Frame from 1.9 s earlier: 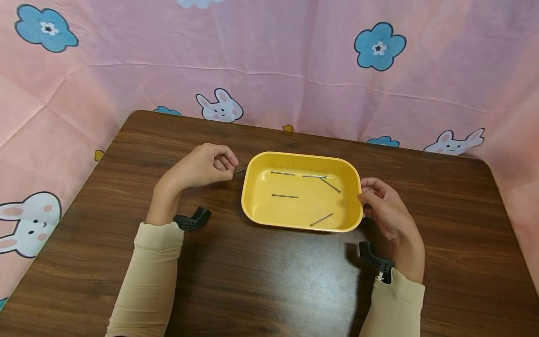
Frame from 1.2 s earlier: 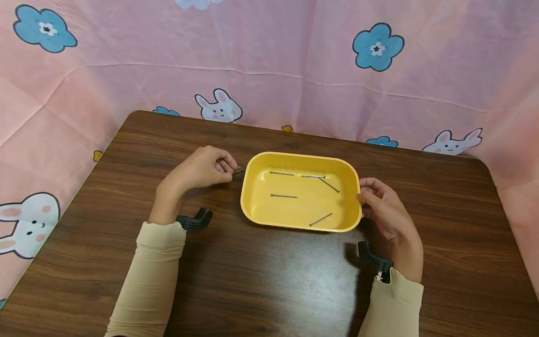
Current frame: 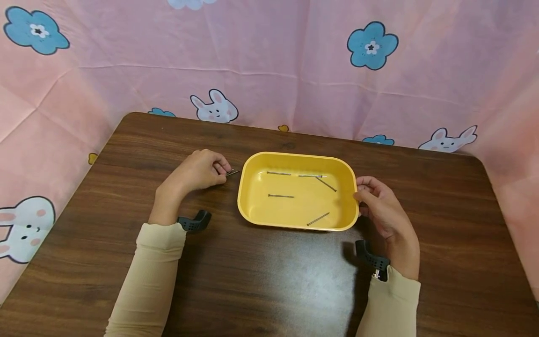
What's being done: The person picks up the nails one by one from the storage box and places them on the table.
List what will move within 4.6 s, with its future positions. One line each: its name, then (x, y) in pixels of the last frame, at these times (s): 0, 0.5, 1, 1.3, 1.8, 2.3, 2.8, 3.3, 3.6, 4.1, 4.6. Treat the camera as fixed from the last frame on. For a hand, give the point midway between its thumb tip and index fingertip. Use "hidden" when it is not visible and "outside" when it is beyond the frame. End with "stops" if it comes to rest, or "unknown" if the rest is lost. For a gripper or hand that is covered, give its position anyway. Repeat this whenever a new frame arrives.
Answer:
left hand: (218, 175) (218, 177) (217, 175) (220, 171) (228, 159) (235, 152) (242, 155) (252, 159) (256, 161) (262, 163) (270, 170)

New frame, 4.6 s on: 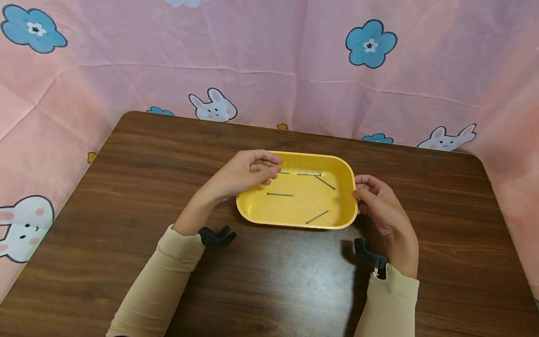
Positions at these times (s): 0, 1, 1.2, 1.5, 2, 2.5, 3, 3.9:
left hand: (269, 169) (283, 177) (282, 180) (282, 183) (282, 189) (281, 191) (278, 190) (274, 187)

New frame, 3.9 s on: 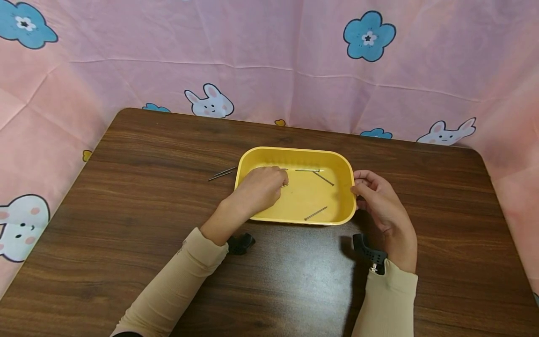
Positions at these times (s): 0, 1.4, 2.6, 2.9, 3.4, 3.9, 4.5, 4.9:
thin metal nail: hidden (283, 186) (284, 186) (285, 185) (285, 183) (282, 182) (279, 181) (275, 177)

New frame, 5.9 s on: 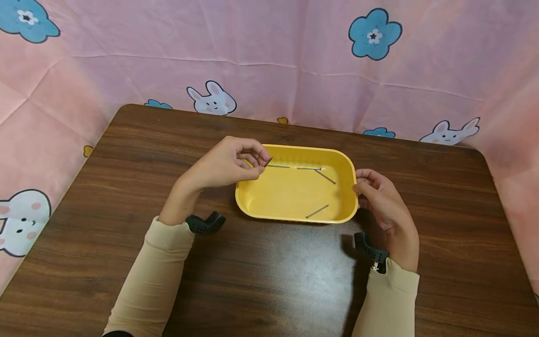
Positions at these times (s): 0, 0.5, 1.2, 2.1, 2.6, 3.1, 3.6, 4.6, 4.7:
thin metal nail: (267, 164) (264, 161) (258, 159) (254, 160) (252, 158) (247, 154) (240, 157) (231, 153) (229, 153)
left hand: (255, 167) (252, 166) (246, 164) (243, 164) (242, 163) (238, 160) (231, 159) (221, 156) (221, 155)

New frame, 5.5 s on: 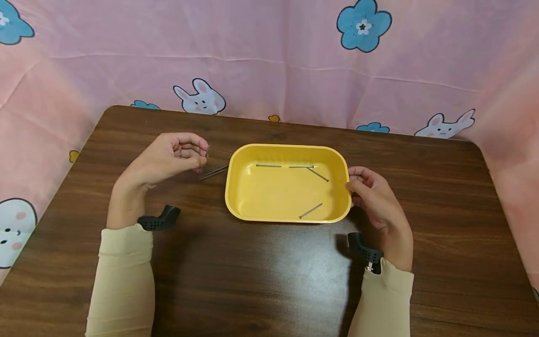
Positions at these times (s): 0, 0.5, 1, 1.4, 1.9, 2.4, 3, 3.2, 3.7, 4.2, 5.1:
thin metal nail: (205, 156) (204, 157) (209, 158) (210, 159) (208, 161) (213, 161) (211, 163) (212, 164) (212, 167) (211, 168) (206, 170)
left hand: (197, 157) (196, 158) (200, 160) (203, 162) (202, 162) (204, 164) (202, 167) (203, 169) (203, 170) (201, 171) (200, 163)

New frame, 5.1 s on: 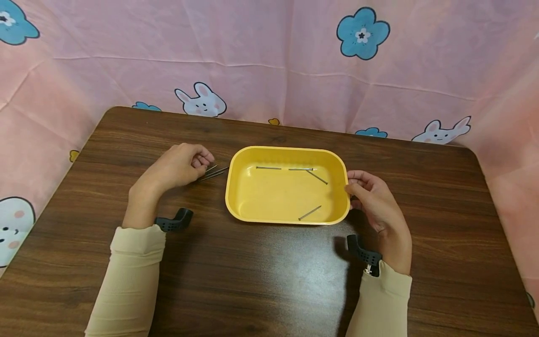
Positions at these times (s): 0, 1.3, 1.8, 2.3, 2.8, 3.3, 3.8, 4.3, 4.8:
left hand: (200, 165) (221, 154) (226, 148) (238, 149) (248, 153) (258, 159) (265, 163) (266, 166) (265, 170)

